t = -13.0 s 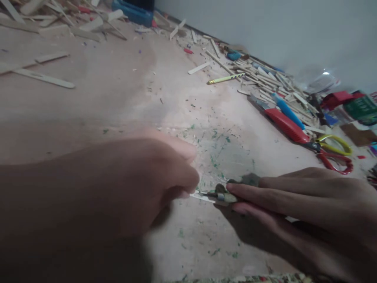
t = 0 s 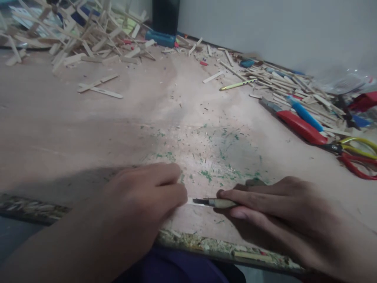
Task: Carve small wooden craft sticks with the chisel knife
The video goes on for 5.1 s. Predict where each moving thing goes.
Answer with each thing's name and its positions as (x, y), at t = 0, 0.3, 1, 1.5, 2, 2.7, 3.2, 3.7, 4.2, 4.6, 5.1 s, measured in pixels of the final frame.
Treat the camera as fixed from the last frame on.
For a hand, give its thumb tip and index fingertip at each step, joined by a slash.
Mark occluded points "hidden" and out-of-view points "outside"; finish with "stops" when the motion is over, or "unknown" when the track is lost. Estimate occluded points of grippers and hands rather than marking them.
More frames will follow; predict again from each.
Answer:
wooden-handled chisel knife: (236, 203) (239, 199) (247, 215) (230, 215) stops
flat wooden craft stick: (192, 202) (196, 201) (199, 210) (196, 209) stops
left hand: (159, 187)/(169, 221) (161, 188)/(170, 217) (156, 199)/(188, 222) (163, 195)/(175, 223) (163, 192)/(168, 230) (162, 194)/(172, 225) (163, 193)/(175, 225) (166, 194)/(170, 229) (164, 193)/(173, 224) (165, 194)/(168, 227) (163, 190)/(173, 225)

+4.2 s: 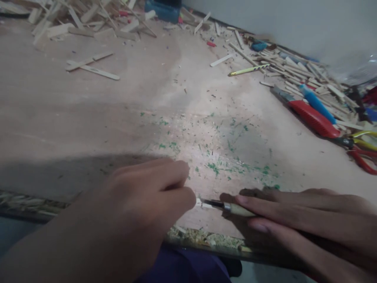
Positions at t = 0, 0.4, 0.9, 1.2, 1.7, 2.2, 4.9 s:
wooden-handled chisel knife: (238, 213) (239, 212) (238, 211) (238, 208) (239, 210) (246, 201) (215, 189)
flat wooden craft stick: (200, 203) (201, 203) (201, 202) (199, 201) (200, 202) (201, 200) (199, 187)
left hand: (166, 186)/(175, 219) (167, 187)/(170, 222) (165, 184)/(176, 219) (161, 185)/(176, 219) (166, 187)/(174, 221) (162, 187)/(176, 217) (175, 191)/(190, 198)

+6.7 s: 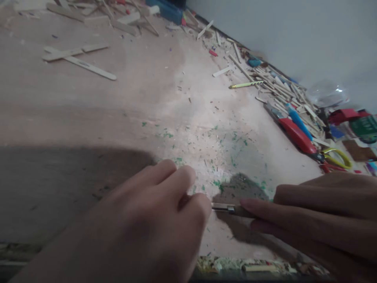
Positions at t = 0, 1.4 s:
left hand: (168, 216)/(183, 252) (167, 228)/(187, 246)
right hand: (263, 224)/(227, 207) (283, 216)/(223, 202)

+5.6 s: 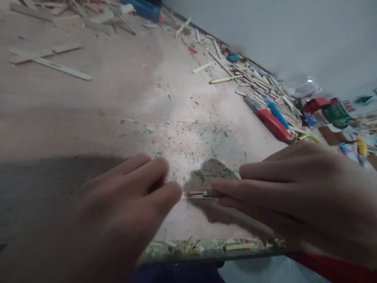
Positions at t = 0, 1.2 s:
left hand: (144, 205)/(156, 223) (141, 203)/(165, 221)

